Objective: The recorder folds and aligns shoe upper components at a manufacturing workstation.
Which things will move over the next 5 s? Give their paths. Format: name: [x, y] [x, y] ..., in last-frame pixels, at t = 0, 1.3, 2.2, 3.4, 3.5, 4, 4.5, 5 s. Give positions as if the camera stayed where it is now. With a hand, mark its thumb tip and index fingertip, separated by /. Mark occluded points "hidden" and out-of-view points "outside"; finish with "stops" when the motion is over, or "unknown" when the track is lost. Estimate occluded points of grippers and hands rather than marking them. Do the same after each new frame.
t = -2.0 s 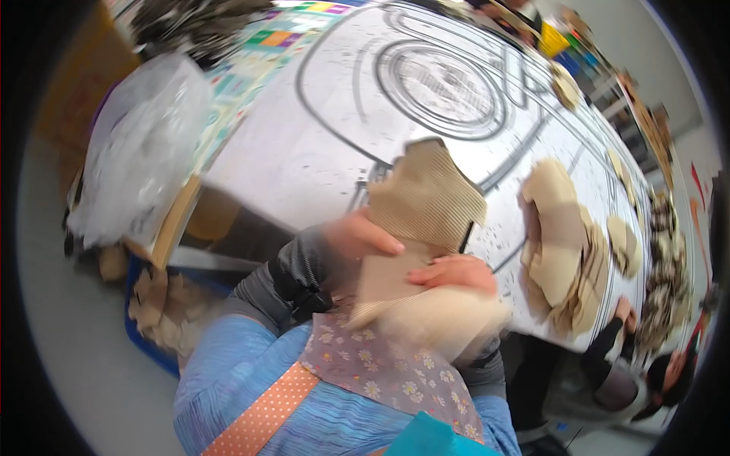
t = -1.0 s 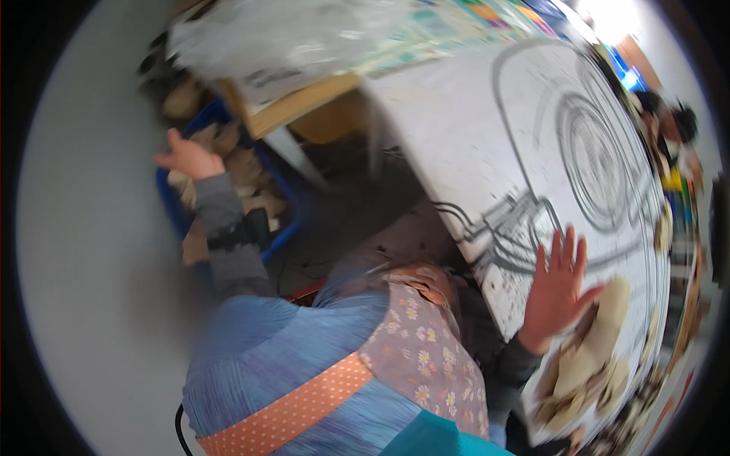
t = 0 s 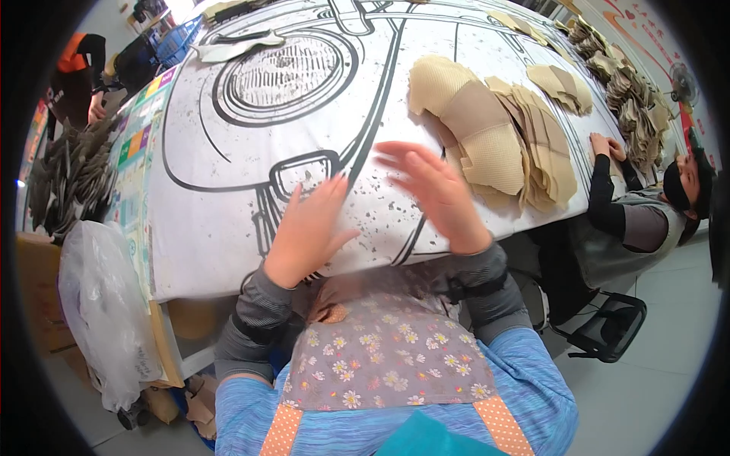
white-grey shoe heel piece with black collar: [236, 48] [240, 41] [440, 127] [591, 150] [596, 149] [615, 161] hidden hidden
left hand: [355, 231]/[345, 180] [275, 43]/[281, 44] [439, 254]/[445, 245] [292, 234]/[293, 230] [292, 233]/[293, 229] [304, 236]/[301, 232] [314, 233]/[311, 232] [313, 231]/[309, 231]
right hand: [413, 152]/[385, 147] [427, 226]/[428, 214] [477, 165]/[430, 145] [593, 154]/[601, 143] [608, 174]/[603, 150] [513, 172]/[500, 180] [443, 197]/[440, 198] [438, 199]/[436, 198]

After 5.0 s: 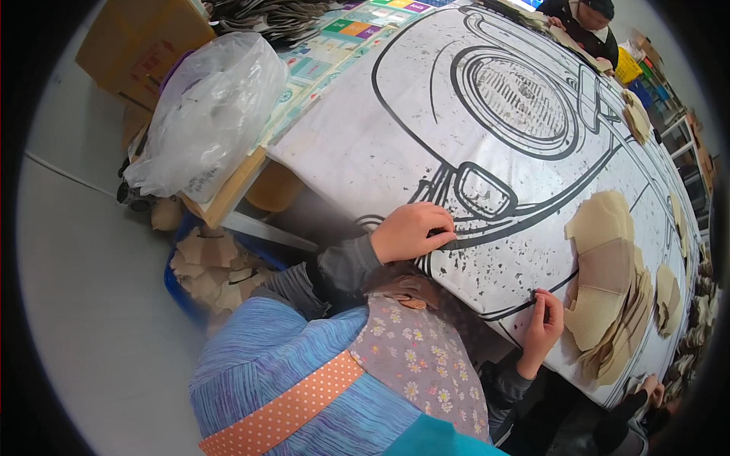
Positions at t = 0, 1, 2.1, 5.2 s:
beige mesh lining with brown center panel: [605, 266] [605, 267] [496, 274] [490, 268]
left hand: [451, 238]/[447, 234] [443, 235]/[441, 231] [442, 224]/[443, 213] [431, 242]/[441, 241]
right hand: [540, 300]/[539, 298] [590, 304]/[610, 304] [534, 288]/[536, 278] [527, 290]/[530, 282]

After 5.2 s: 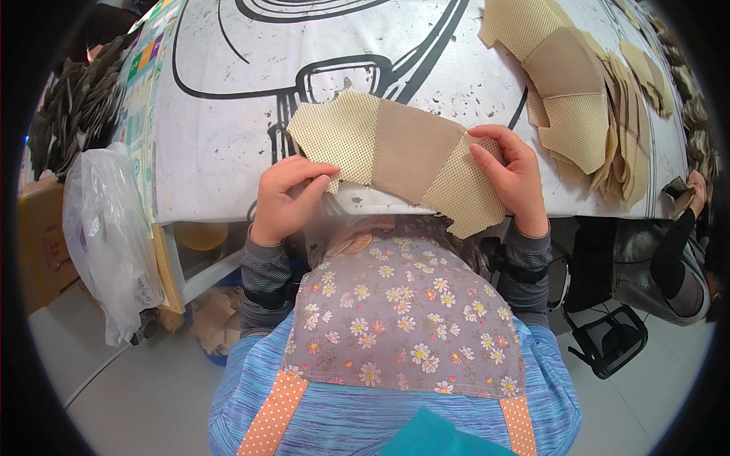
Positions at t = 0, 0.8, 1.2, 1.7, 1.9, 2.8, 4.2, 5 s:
beige mesh lining with brown center panel: [413, 153] [412, 152] [412, 152] [413, 152] [413, 152] [414, 150] [409, 117] [424, 139]
left hand: [323, 180]/[333, 170] [328, 190]/[332, 150] [312, 186]/[326, 149] [311, 188]/[328, 159] [315, 188]/[329, 159] [317, 187]/[330, 161] [301, 107]/[312, 93] [321, 172]/[310, 97]
right hand: [475, 150]/[473, 136] [474, 150]/[473, 137] [474, 150]/[473, 137] [475, 150]/[472, 136] [475, 150]/[473, 136] [475, 150]/[473, 137] [498, 162]/[485, 130] [507, 144]/[493, 137]

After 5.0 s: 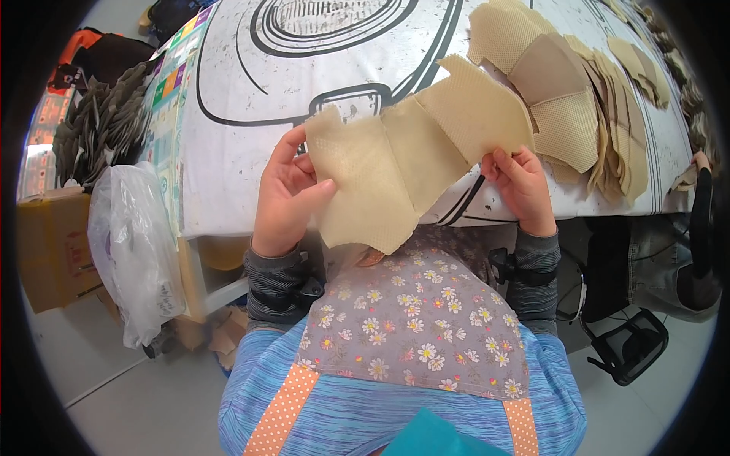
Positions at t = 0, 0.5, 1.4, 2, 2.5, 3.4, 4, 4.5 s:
beige mesh lining with brown center panel: [420, 154] [421, 161] [397, 197] [394, 195] [393, 190] [456, 168] [582, 253] [404, 285]
white-grey shoe heel piece with black collar: hidden hidden outside outside outside [275, 78] [371, 192] [384, 184]
left hand: [331, 185]/[320, 123] [332, 189]/[320, 127] [297, 183]/[317, 162] outside outside [237, 106]/[242, 105] [281, 161]/[285, 166] [337, 301]/[362, 227]
right hand: [499, 152]/[486, 148] [497, 153]/[481, 144] [497, 152]/[490, 147] [437, 209]/[443, 184] [435, 209]/[447, 186] [516, 209]/[519, 202] [605, 255]/[627, 237] [460, 329]/[460, 301]

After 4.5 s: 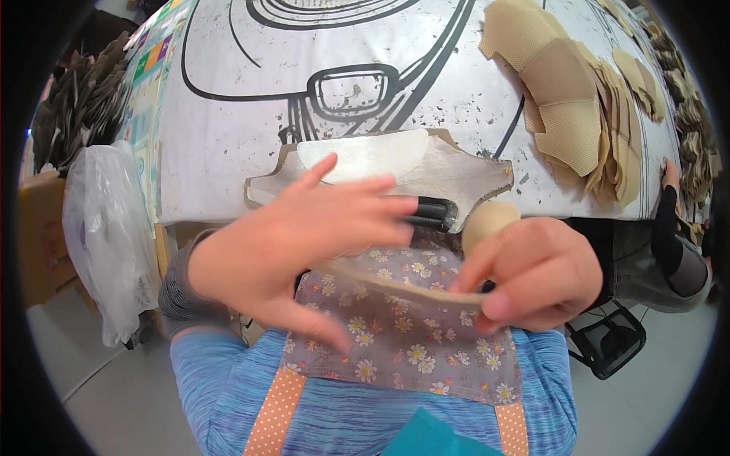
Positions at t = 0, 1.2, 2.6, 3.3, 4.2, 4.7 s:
beige mesh lining with brown center panel: [428, 291] [366, 196] [381, 239] [363, 180] [365, 177] [375, 175]
left hand: [345, 304]/[377, 225] [293, 203]/[339, 178] [299, 253]/[351, 227] [292, 187]/[339, 162] [306, 183]/[343, 156] [325, 180]/[361, 143]
right hand: [481, 334]/[492, 311] [417, 181]/[391, 163] [439, 234]/[414, 216] [414, 170]/[391, 149] [409, 164]/[390, 144] [436, 172]/[417, 143]

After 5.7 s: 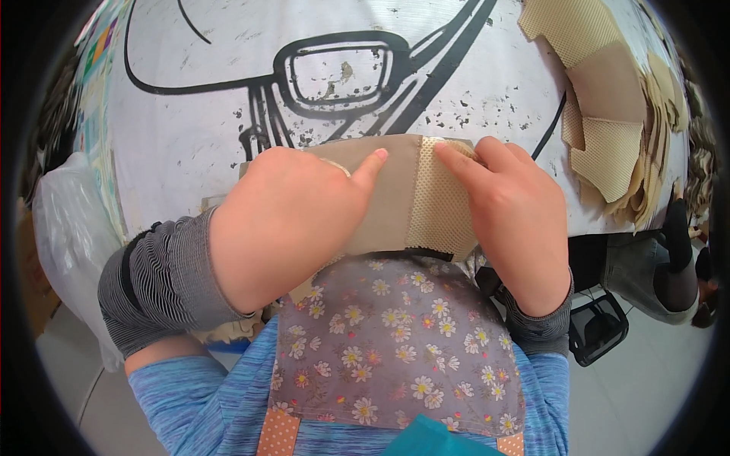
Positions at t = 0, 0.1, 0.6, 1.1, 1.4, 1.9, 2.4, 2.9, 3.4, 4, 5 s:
beige mesh lining with brown center panel: [379, 196] [379, 196] [380, 196] [380, 196] [378, 197] [371, 190] [373, 186] [373, 188] [358, 201] [410, 204] [402, 180]
white-grey shoe heel piece with black collar: [428, 252] [428, 252] [428, 252] [428, 252] [428, 252] [428, 252] [428, 252] [428, 252] [444, 257] [462, 262] [484, 143]
left hand: [319, 208]/[368, 155] [319, 208]/[369, 155] [317, 206]/[369, 153] [317, 204]/[374, 149] [307, 219]/[345, 170] [268, 189]/[270, 170] [262, 180]/[266, 165] [259, 173]/[261, 159] [265, 174]/[266, 140] [393, 192]/[402, 145] [407, 132]/[424, 85]
right hand: [476, 193]/[456, 152] [472, 189]/[453, 150] [473, 180]/[457, 142] [487, 187]/[476, 152] [479, 193]/[474, 151] [340, 218]/[315, 165] [330, 203]/[315, 159] [331, 204]/[312, 155] [342, 263]/[318, 230] [447, 286]/[427, 236] [441, 168]/[428, 139]

